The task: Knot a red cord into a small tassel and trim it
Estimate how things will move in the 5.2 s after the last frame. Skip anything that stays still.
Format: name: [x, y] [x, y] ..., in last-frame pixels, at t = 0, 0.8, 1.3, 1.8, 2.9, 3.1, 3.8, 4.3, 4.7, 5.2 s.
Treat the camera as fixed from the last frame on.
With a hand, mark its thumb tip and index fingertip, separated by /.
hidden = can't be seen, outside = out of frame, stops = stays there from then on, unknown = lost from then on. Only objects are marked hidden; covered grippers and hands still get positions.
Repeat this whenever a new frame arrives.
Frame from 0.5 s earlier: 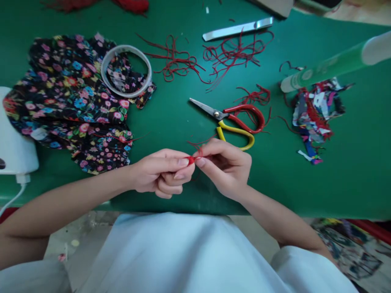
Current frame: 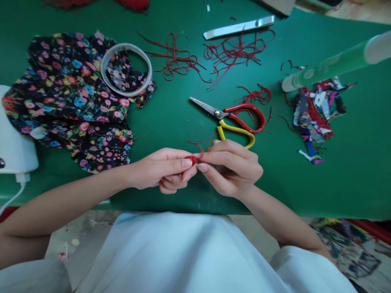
small red cord tassel: [194, 160] [191, 155] [190, 150] [187, 147] [192, 156] [194, 160] [196, 169] [196, 173] [193, 163] [193, 159]
left hand: [202, 160]/[182, 177] [189, 157]/[185, 164] [185, 152]/[182, 163] [184, 148]/[174, 162] [187, 157]/[180, 167] [189, 161]/[179, 170] [190, 162]/[181, 167] [190, 166]/[184, 175] [189, 159]/[184, 167] [196, 158]/[184, 172]
right hand: [196, 163]/[196, 163] [192, 156]/[193, 161] [191, 151]/[194, 158] [195, 156]/[187, 155] [201, 152]/[194, 161] [195, 156]/[198, 163] [196, 162]/[200, 168] [197, 167]/[197, 174] [195, 161]/[194, 164] [187, 184]/[194, 168]

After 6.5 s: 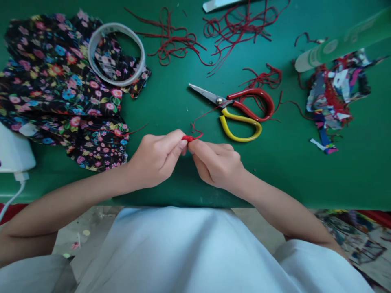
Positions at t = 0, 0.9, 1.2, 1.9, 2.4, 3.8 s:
small red cord tassel: [188, 139] [186, 145] [190, 147] [193, 151] [191, 146] [189, 147]
left hand: [186, 141]/[180, 155] [183, 148]/[174, 162] [185, 148]/[179, 160] [186, 146]/[178, 156] [192, 150]/[182, 153] [200, 160]/[197, 139]
right hand: [199, 149]/[188, 155] [195, 154]/[186, 153] [198, 142]/[191, 150] [191, 144]/[194, 154] [191, 139]/[196, 151] [192, 138]/[203, 155]

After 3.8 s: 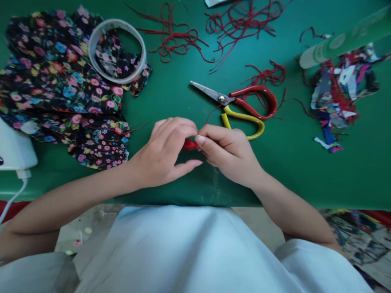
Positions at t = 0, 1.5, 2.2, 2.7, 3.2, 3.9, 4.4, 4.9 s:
small red cord tassel: [191, 145] [194, 154] [196, 155] [196, 157] [198, 155] stops
left hand: [201, 159]/[199, 137] [189, 153]/[183, 164] [188, 150]/[189, 158] [189, 154]/[182, 158] [191, 153]/[183, 154] [197, 147]/[189, 165] [193, 149]/[190, 161] [192, 150]/[193, 156]
right hand: [193, 136]/[205, 153] [204, 145]/[196, 156] [197, 143]/[196, 156] [192, 147]/[196, 161] [190, 146]/[198, 161] [201, 148]/[198, 159] [196, 146]/[198, 158] [196, 144]/[197, 156]

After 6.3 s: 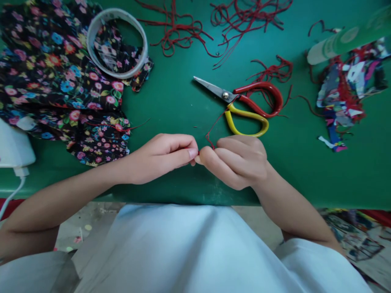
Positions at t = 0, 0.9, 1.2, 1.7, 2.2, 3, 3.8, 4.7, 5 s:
small red cord tassel: [199, 153] [199, 154] [200, 154] [199, 153] [201, 153] [200, 157] [203, 160] [202, 162] [195, 151]
left hand: [201, 150]/[191, 164] [195, 150]/[194, 162] [193, 150]/[192, 158] [194, 150]/[186, 157] [193, 150]/[191, 156] [202, 156]/[193, 171] [193, 155]/[195, 166] [196, 159]/[186, 164] [196, 152]/[196, 153]
right hand: [200, 155]/[205, 159] [201, 149]/[203, 159] [199, 146]/[201, 158] stops

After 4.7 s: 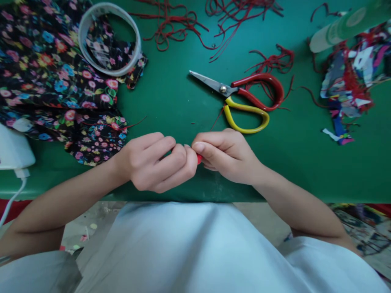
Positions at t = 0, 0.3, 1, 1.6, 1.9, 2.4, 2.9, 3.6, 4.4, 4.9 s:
small red cord tassel: [199, 159] [192, 148] [193, 150] [198, 153] [199, 153] [201, 156] [193, 147] [198, 159] [201, 162] [196, 143]
left hand: [194, 156]/[184, 161] [193, 149]/[194, 150] [206, 146]/[186, 161] [195, 153]/[192, 168] [194, 151]/[186, 163] [195, 149]/[186, 154] [198, 149]/[192, 153] [198, 157]/[187, 170] [202, 162]/[195, 174] [201, 141]/[191, 159]
right hand: [191, 146]/[203, 164] [199, 135]/[201, 150] [194, 143]/[204, 152] [194, 143]/[198, 157] [196, 142]/[199, 155] [194, 142]/[200, 159] [194, 132]/[202, 148] [207, 155]/[215, 163] [202, 154]/[203, 154] [199, 152]/[194, 151]

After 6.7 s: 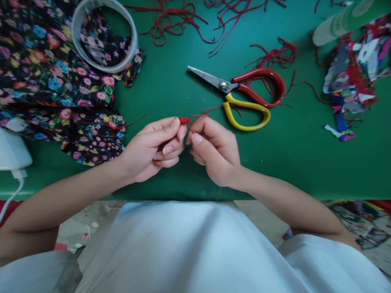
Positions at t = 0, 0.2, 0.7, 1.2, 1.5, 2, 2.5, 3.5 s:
small red cord tassel: [184, 120] [183, 121] [188, 127] [188, 131] [188, 131] [191, 136] [195, 142] [191, 141]
left hand: [184, 119]/[180, 138] [180, 118]/[180, 135] [185, 129]/[180, 143] [183, 132]/[180, 144] [183, 133]/[179, 146] [187, 139]/[180, 154] [184, 138]/[186, 149] [182, 139]/[176, 149]

